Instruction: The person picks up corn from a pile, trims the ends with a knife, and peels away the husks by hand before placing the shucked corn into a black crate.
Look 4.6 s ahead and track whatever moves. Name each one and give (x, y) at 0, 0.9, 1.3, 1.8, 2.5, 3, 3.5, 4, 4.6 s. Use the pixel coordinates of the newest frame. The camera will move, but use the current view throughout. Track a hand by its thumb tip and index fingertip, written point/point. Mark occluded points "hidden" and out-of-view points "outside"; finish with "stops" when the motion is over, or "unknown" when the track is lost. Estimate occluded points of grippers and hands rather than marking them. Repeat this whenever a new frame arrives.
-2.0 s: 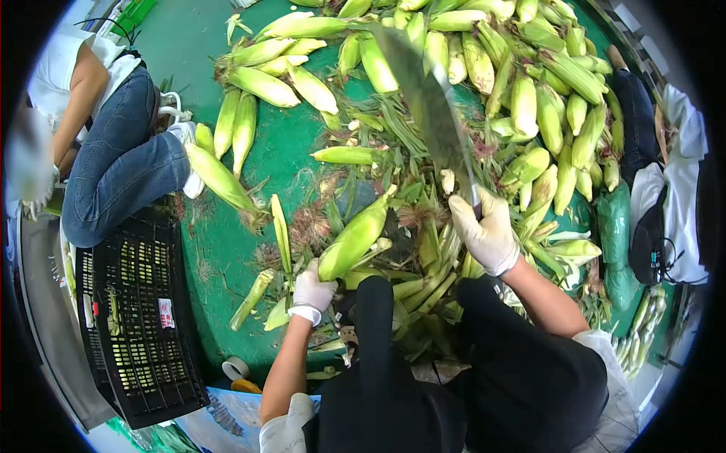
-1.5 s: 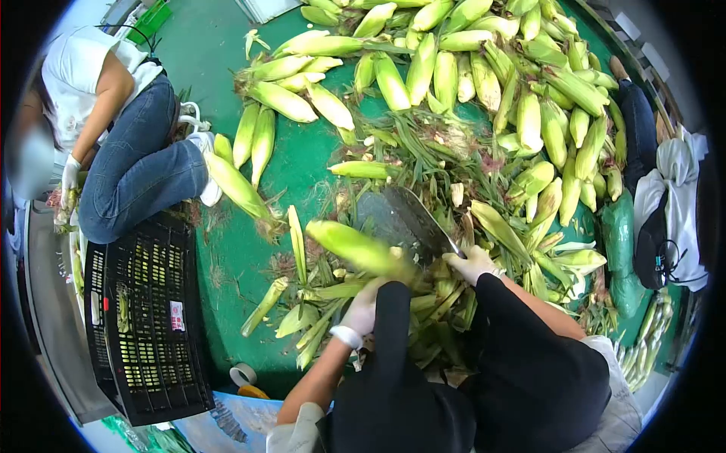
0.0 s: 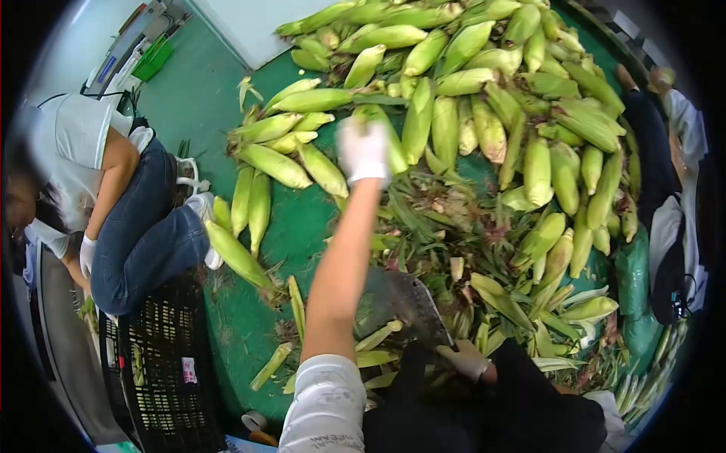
cleaver knife: (417, 306) (402, 302) (392, 307) (414, 257) (415, 311) (417, 311) (414, 312) (413, 316) (365, 257)
ear of corn: (322, 170) (362, 322) (361, 322) (340, 303) (413, 235) hidden hidden hidden hidden
ear of corn: (357, 127) (357, 127) (357, 127) (357, 127) (357, 127) (357, 127) (358, 126) (310, 268) (355, 326)
left hand: (378, 124)/(366, 123) (358, 339)/(352, 327) (359, 349)/(341, 334) (329, 308)/(314, 284) (378, 238)/(392, 221) (380, 132)/(350, 141) (353, 144)/(358, 153) (320, 303)/(301, 289) (341, 354)/(325, 333)
right hand: (439, 349)/(441, 359) (437, 342)/(453, 339) (418, 337)/(431, 336) (440, 318)/(453, 321) (437, 354)/(448, 365) (440, 352)/(446, 366) (442, 351)/(452, 364) (439, 352)/(448, 361) (412, 291)/(430, 291)

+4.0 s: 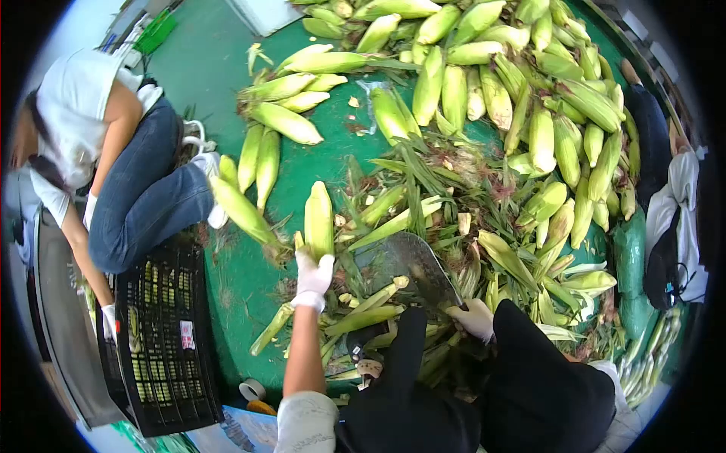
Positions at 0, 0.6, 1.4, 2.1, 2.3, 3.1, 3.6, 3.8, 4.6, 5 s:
cleaver knife: (422, 270) (394, 178) (416, 203) (427, 262) (431, 264) (512, 251) (512, 251) (512, 251) (471, 259) (418, 258)
ear of corn: (319, 221) (365, 278) (398, 254) (362, 282) (385, 252) (476, 230) (504, 233) (493, 235) (623, 53) hidden
ear of corn: (242, 211) (242, 211) (242, 211) (242, 211) (242, 211) (242, 211) (242, 211) (242, 211) (242, 211) (232, 199)
left hand: (328, 256)/(309, 244) (349, 310)/(333, 287) (391, 275)/(376, 240) (358, 296)/(367, 282) (365, 230)/(403, 248) (455, 204)/(465, 206) (480, 200)/(493, 203) (458, 189)/(480, 192) (589, 91)/(584, 92) (260, 204)/(240, 212)
right hand: (447, 310)/(455, 321) (431, 228)/(446, 233) (446, 252)/(461, 259) (445, 296)/(455, 309) (445, 298)/(454, 315) (513, 183)/(511, 196) (571, 226)/(563, 232) (616, 280)/(609, 285) (465, 313)/(474, 299) (428, 321)/(439, 306)

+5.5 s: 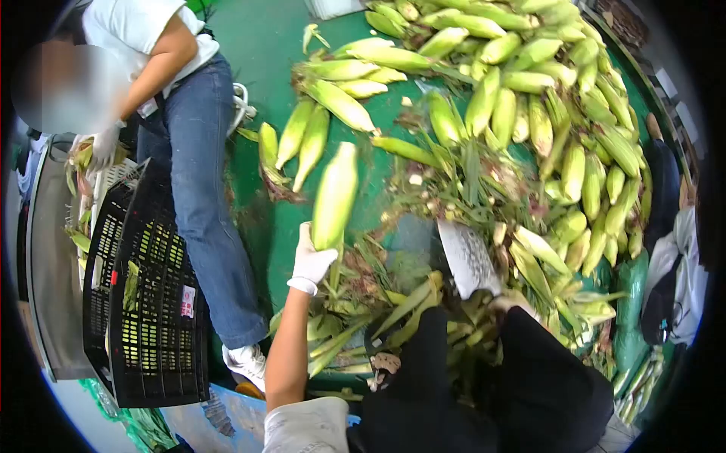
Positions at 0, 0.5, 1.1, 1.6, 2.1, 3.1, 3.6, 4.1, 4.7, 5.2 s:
cleaver knife: (468, 260) (510, 224) (481, 244) (564, 197) (492, 197) (471, 260) (520, 228) (472, 255) (470, 275) (470, 275)
ear of corn: (335, 198) (404, 270) (446, 247) (410, 262) (392, 278) hidden hidden hidden hidden hidden
ear of corn: hidden hidden hidden (334, 124) (334, 124) (385, 206) (435, 255) (426, 251) (466, 262) (484, 276)
left hand: (332, 246)/(318, 223) (358, 290)/(368, 270) (432, 251)/(446, 222) (398, 291)/(381, 261) (401, 299)/(388, 278) (377, 243)/(367, 231) (422, 269)/(412, 236) (413, 275)/(394, 248) (458, 283)/(449, 241) (476, 272)/(475, 250)
right hand: (492, 312)/(491, 305) (491, 293)/(500, 285) (492, 285)/(497, 280) (509, 274)/(516, 269) (489, 273)/(498, 272) (478, 308)/(479, 310) (523, 280)/(526, 279) (477, 299)/(486, 297) (483, 233)/(489, 200) (553, 159)/(549, 156)

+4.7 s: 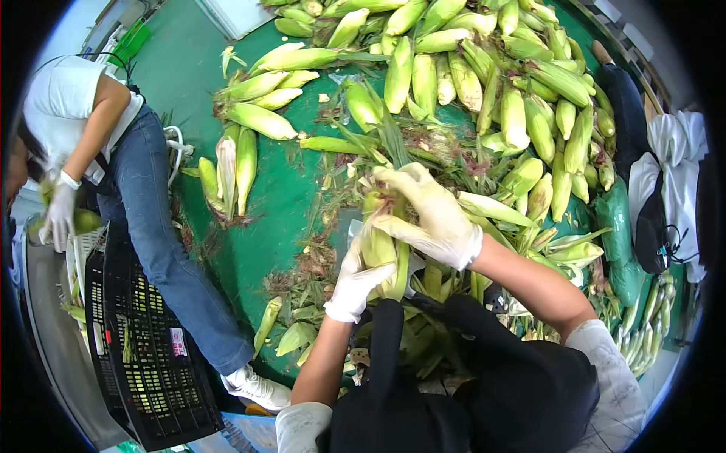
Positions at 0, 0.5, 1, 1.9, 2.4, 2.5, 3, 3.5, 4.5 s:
cleaver knife: (413, 270) (413, 270) (413, 270) (413, 270) (413, 270) (413, 270) (389, 256) (401, 162) (425, 83)
ear of corn: (382, 249) (409, 258) (411, 259) (381, 241) (539, 119) (575, 76) hidden hidden hidden
ear of corn: hidden (291, 227) (291, 227) (291, 227) (291, 227) (304, 217) (288, 226) (335, 252) (337, 237)
left hand: (392, 269)/(376, 228) (404, 255)/(403, 231) (382, 232)/(403, 227) (327, 224)/(345, 207) (371, 196)/(356, 178) (286, 237)/(269, 203) (289, 271)/(278, 256) (320, 288)/(301, 269) (338, 247)/(330, 226)
right hand: (386, 216)/(386, 180) (462, 113)/(458, 112) (408, 232)/(416, 226) (547, 225)/(543, 232) (534, 162)/(533, 150) (566, 107)/(575, 97) (429, 313)/(428, 299) (442, 248)/(455, 240) (424, 206)/(439, 201)

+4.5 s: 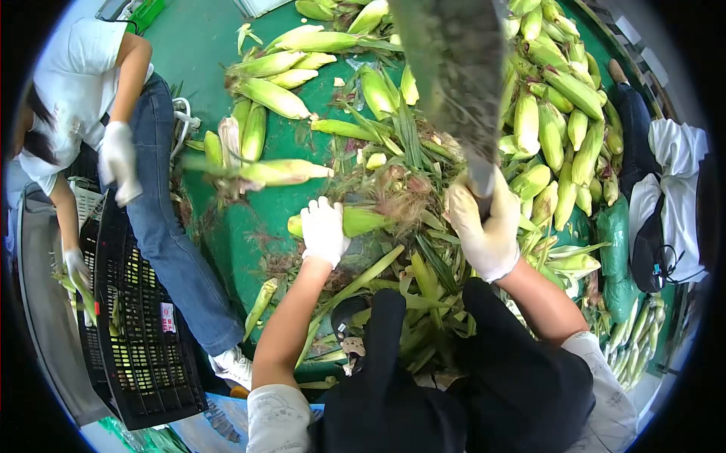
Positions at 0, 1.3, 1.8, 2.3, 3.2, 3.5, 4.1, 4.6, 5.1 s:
cleaver knife: (456, 74) (390, 224) (373, 210) (373, 210) (449, 218) (387, 164) (416, 197) (430, 147) (425, 190)
ear of corn: (344, 221) (338, 240) (360, 232) (493, 91) hidden hidden hidden hidden hidden
ear of corn: (278, 172) (278, 172) (278, 172) (278, 172) (295, 223) (352, 234) (365, 222) (379, 196) (356, 238)
left hand: (342, 232)/(336, 210) (322, 243)/(324, 220) (293, 211)/(320, 203) (442, 73)/(464, 76) (286, 259)/(272, 238) (335, 266)/(320, 244) (370, 252)/(351, 232) (369, 189)/(378, 170) (358, 265)/(329, 234)
right hand: (443, 195)/(457, 191) (421, 266)/(432, 252) (431, 230)/(428, 221) (473, 284)/(476, 269) (478, 276)/(478, 272) (448, 252)/(458, 243) (446, 242)/(455, 247) (462, 225)/(460, 215) (456, 250)/(464, 249)

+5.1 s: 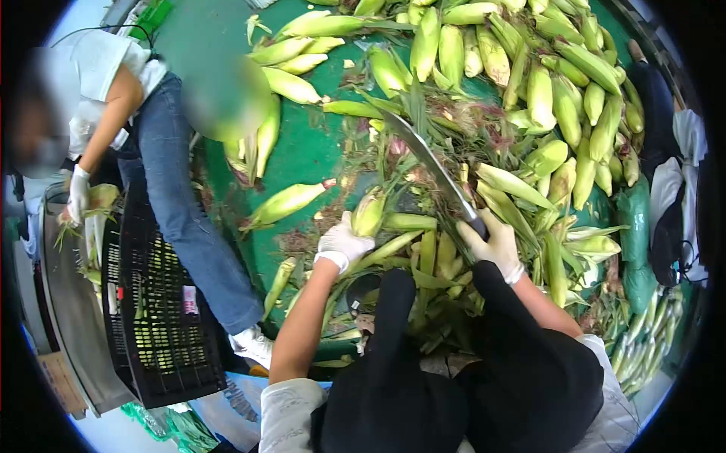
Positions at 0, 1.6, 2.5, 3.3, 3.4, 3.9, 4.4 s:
cleaver knife: (429, 164) (423, 224) (399, 222) (417, 150) (420, 123) (394, 202) (370, 219)
ear of corn: (368, 215) (474, 159) hidden hidden hidden hidden hidden
ear of corn: (287, 203) (287, 203) (321, 226) (351, 215) (352, 216) (360, 219) (358, 248)
left hand: (371, 242)/(343, 213) (411, 168)/(412, 156) (307, 269)/(312, 271) (431, 256)/(419, 244) (394, 225)/(373, 190) (356, 243)/(337, 223) (369, 247)/(360, 237)
right hand: (463, 226)/(473, 225) (473, 184)/(475, 165) (457, 264)/(469, 258) (452, 199)/(456, 209) (461, 187)/(465, 194) (425, 240)/(434, 232) (417, 260)/(425, 251)

